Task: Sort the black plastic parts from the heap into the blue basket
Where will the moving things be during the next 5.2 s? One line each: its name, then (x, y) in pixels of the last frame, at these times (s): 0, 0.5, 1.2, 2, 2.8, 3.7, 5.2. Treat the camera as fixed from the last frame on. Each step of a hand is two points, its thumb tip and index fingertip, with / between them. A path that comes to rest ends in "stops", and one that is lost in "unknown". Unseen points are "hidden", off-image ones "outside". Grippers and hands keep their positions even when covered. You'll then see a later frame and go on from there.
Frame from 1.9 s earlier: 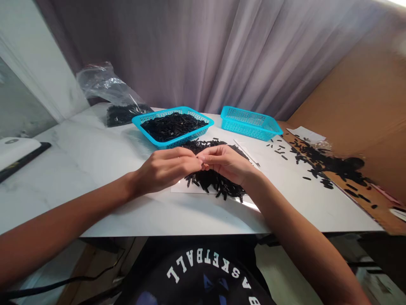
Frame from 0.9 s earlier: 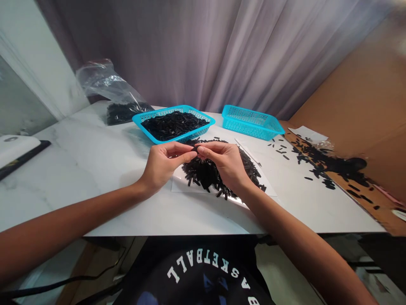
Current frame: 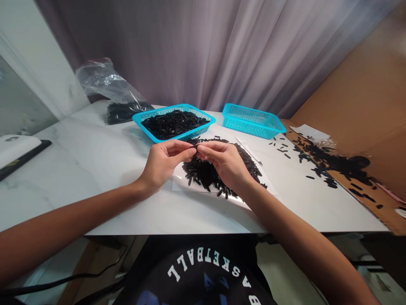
left hand: (198, 151)/(194, 148) (194, 146)/(195, 151) (196, 152)/(192, 147) (197, 149)/(194, 152) (196, 150)/(193, 145) (193, 145)/(190, 142) (193, 147)/(190, 146)

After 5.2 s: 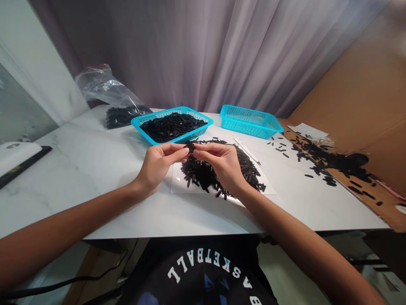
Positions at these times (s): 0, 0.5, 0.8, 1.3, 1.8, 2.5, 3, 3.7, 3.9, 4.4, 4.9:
small bunch of black plastic parts: (190, 148) (166, 129) hidden hidden hidden hidden hidden hidden hidden hidden hidden
handful of black plastic parts: hidden hidden hidden hidden hidden (226, 130) (213, 145) (209, 151) (207, 152) stops
left hand: (190, 149)/(187, 148) (171, 129)/(171, 127) (172, 135)/(169, 145) (199, 184)/(201, 152) (203, 181)/(197, 145) (206, 176)/(203, 142) (204, 167)/(205, 140) (199, 156)/(200, 147) (198, 149)/(198, 134) (195, 142)/(194, 141) (195, 144)/(194, 141)
right hand: (195, 152)/(194, 145) (192, 156)/(185, 149) (197, 158)/(195, 149) (195, 167)/(197, 154) (199, 163)/(198, 156) (220, 128)/(224, 131) (213, 129)/(209, 132) (204, 137)/(203, 138) (200, 139)/(201, 141) (196, 144)/(197, 146) (198, 142)/(198, 142)

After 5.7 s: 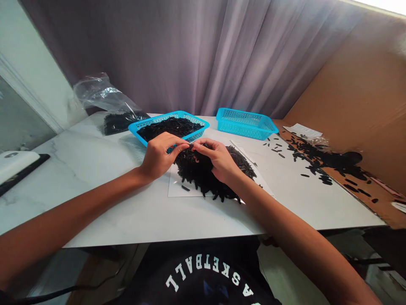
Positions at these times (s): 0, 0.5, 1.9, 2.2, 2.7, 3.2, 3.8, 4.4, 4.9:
left hand: (189, 146)/(187, 146) (190, 149)/(189, 147) (187, 144)/(188, 144) (187, 145)/(189, 144) (186, 142)/(186, 145) (188, 145)/(188, 144) (188, 145)/(189, 134) (188, 142)/(182, 135) (190, 143)/(189, 141)
right hand: (193, 144)/(195, 147) (194, 145)/(195, 149) (193, 143)/(194, 146) (194, 144)/(196, 149) (192, 144)/(194, 147) (193, 146)/(195, 148) (192, 149)/(187, 140) (190, 149)/(188, 146) (193, 143)/(195, 148)

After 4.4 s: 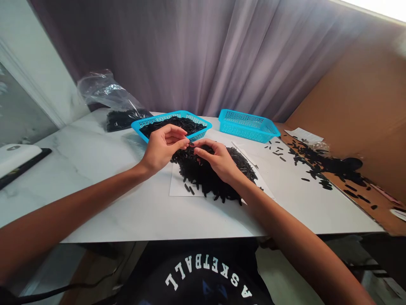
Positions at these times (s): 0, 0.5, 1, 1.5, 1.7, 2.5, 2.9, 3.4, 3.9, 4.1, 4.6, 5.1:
left hand: (192, 141)/(186, 135) (193, 143)/(193, 141) (192, 143)/(192, 142) (194, 145)/(192, 145) (193, 146)/(193, 145) (193, 147)/(191, 146) (193, 149)/(191, 145) (188, 143)/(187, 142) (202, 166)/(202, 155) (198, 161)/(199, 159) (194, 146)/(193, 144) (191, 145)/(190, 144)
right hand: (193, 149)/(191, 146) (197, 143)/(198, 148) (198, 142)/(197, 143) (198, 142)/(199, 147) (198, 144)/(199, 146) (199, 144)/(199, 146) (198, 143)/(199, 151) (197, 143)/(199, 150) (199, 142)/(196, 144) (194, 144)/(192, 147) (193, 145)/(194, 150) (196, 146)/(197, 150)

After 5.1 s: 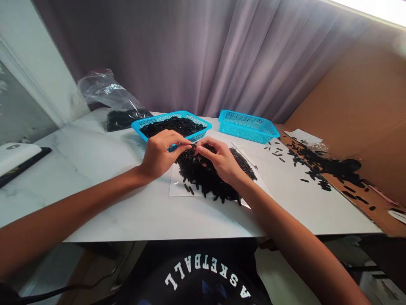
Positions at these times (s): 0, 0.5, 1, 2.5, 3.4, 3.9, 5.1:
handful of black plastic parts: (199, 152) (199, 153) (200, 155) (202, 157) (199, 154) (200, 154) (203, 161)
left hand: (191, 146)/(190, 144) (193, 147)/(191, 147) (193, 148)/(191, 149) (193, 155)/(195, 156) (192, 149)/(191, 148) (193, 151)/(191, 150) (198, 163)/(198, 159)

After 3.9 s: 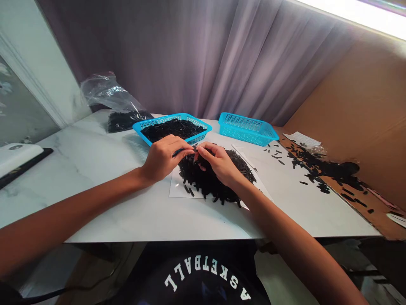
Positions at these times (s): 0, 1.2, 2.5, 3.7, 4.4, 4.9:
handful of black plastic parts: (200, 156) (203, 163) (197, 150) stops
left hand: (194, 153)/(192, 151) (198, 165)/(199, 160) (198, 152)/(194, 147) (196, 145)/(192, 144) stops

